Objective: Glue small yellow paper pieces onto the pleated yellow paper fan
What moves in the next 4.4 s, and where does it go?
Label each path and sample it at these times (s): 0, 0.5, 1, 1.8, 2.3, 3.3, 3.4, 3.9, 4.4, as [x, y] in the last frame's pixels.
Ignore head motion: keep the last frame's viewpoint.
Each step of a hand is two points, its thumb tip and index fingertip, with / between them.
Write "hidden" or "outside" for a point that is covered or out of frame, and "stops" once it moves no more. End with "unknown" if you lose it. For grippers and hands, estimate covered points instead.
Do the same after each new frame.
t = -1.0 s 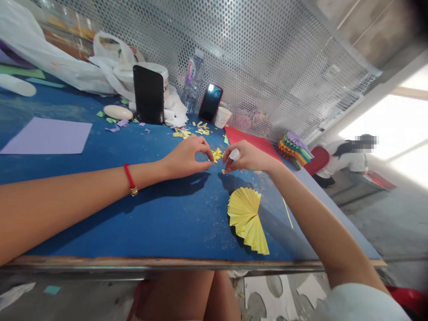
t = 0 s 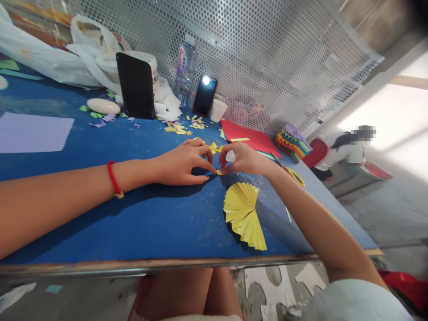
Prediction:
white glue stick: [230, 158] [228, 148] [238, 150] [259, 164] [259, 159] [256, 168] [257, 168] [258, 169] [255, 173]
small yellow paper piece: [219, 173] [215, 160] [217, 166] [223, 172] [211, 171] stops
white tissue: [167, 101] [167, 101] [167, 101] [167, 101] [167, 101] [172, 101] [173, 100] [146, 71] outside
left hand: [208, 178]/[215, 176] [214, 169]/[211, 163] [220, 168]/[216, 169] [228, 176]/[220, 180] [218, 164]/[207, 171] [187, 101]/[185, 94] [189, 92]/[192, 86] [131, 38]/[125, 36] [20, 2]/outside
right hand: [224, 172]/[220, 166] [215, 164]/[218, 154] [213, 162]/[219, 155] [231, 172]/[232, 164] [241, 161]/[244, 156] [249, 169]/[248, 164] [249, 169]/[248, 163] [248, 171]/[247, 166] [246, 174]/[244, 169]

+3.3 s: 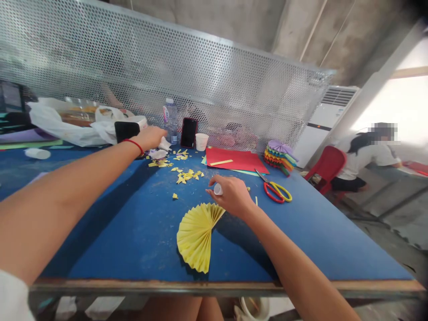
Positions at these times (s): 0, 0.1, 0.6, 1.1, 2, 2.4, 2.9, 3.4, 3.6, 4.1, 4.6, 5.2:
white glue stick: [217, 189] [218, 189] [218, 189] [216, 194] [215, 197] [214, 195] [206, 203] [209, 203] [209, 203] [210, 204] [209, 202] [212, 199]
small yellow paper piece: [175, 196] [175, 196] [175, 196] [175, 196] [175, 198] [179, 199] [187, 200] [186, 201] [187, 200] [187, 203] [187, 204] [188, 200]
white tissue: [164, 143] [163, 142] [132, 129] outside hidden hidden hidden hidden hidden hidden [180, 153] [180, 153]
left hand: [166, 142]/[165, 137] [165, 136]/[169, 131] [110, 118]/[109, 117] [51, 120]/[43, 112] [180, 206]/[168, 198] [190, 190]/[179, 195] [193, 195]/[184, 204] [191, 194]/[184, 204] [191, 194]/[184, 203] [191, 199]/[184, 207] [191, 201]/[185, 208] [187, 195]/[187, 206]
right hand: [208, 191]/[210, 186] [209, 190]/[210, 185] [208, 192]/[209, 188] [205, 196]/[207, 191] [202, 200]/[204, 194] [195, 198]/[200, 196] [181, 210]/[192, 206] [190, 206]/[192, 206] [189, 207]/[192, 206] [189, 207]/[191, 206] [189, 207]/[191, 206] [191, 202]/[195, 205]

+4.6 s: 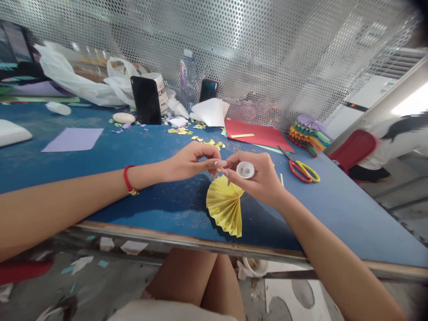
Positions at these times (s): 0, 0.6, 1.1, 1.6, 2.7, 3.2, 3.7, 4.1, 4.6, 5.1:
white glue stick: [245, 169] [251, 166] [253, 166] [243, 170] hidden hidden hidden [249, 166] [240, 181] [241, 187]
small yellow paper piece: [220, 169] [222, 164] [223, 164] [222, 168] hidden hidden hidden [213, 159] [221, 171] [224, 177]
white tissue: [211, 111] [211, 111] [211, 111] [211, 111] [191, 107] hidden hidden hidden hidden hidden
left hand: [232, 164]/[217, 173] [228, 157]/[220, 171] [226, 174]/[220, 168] [224, 169]/[215, 172] [213, 137]/[204, 160] [202, 139]/[201, 154] [205, 144]/[201, 151] [217, 153]/[209, 166] [222, 165]/[211, 180] [224, 170]/[214, 184]
right hand: [224, 172]/[224, 172] [226, 167]/[229, 171] [226, 168]/[231, 170] [223, 170]/[225, 172] [181, 112]/[186, 109] outside [180, 110]/[176, 104] [231, 159]/[234, 159] [215, 175]/[226, 174] [219, 177]/[227, 180]

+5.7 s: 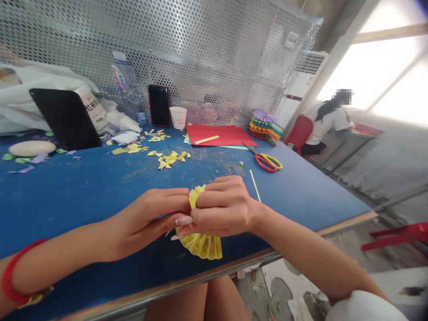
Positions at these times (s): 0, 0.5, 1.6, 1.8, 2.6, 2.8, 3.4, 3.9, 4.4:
white glue stick: hidden hidden [212, 219] [214, 225] [216, 226] [218, 211] [216, 206] [214, 207] [213, 211]
left hand: [187, 214]/[179, 230] [189, 220]/[175, 234] [184, 224]/[186, 225] [186, 230]/[185, 233] [186, 239]/[183, 248] [174, 192]/[168, 203] [166, 176]/[158, 182] [169, 177]/[155, 189] [175, 181]/[178, 183]
right hand: [174, 236]/[201, 220] [173, 241]/[203, 221] [176, 228]/[203, 213] [175, 245]/[202, 216] [174, 248]/[203, 219] [185, 253]/[206, 211] [189, 238]/[203, 205] [187, 236]/[202, 205] [185, 232]/[203, 208]

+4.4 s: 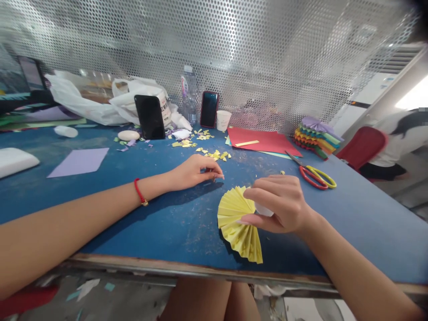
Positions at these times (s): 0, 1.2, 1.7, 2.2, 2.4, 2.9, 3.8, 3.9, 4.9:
white glue stick: [263, 210] [284, 196] [276, 196] [261, 179] [260, 176] [261, 179] [263, 181] [262, 180] [266, 181]
right hand: [238, 221]/[250, 204] [261, 199]/[267, 192] [258, 201]/[264, 191] [242, 180]/[252, 179] [244, 177]/[250, 175] [242, 179]/[249, 178] [240, 182]/[249, 180] stops

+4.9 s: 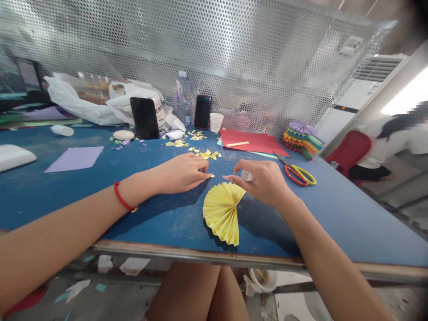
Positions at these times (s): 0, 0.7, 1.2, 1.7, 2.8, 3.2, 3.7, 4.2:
white glue stick: [247, 176] [249, 173] [250, 171] [254, 169] [218, 157] [215, 161] stops
right hand: [224, 178]/[235, 174] [226, 174]/[236, 171] [228, 171]/[238, 168] [235, 165]/[240, 164] [201, 136]/[208, 146] [197, 140]/[205, 150] [195, 144]/[205, 155] [194, 150]/[205, 156]

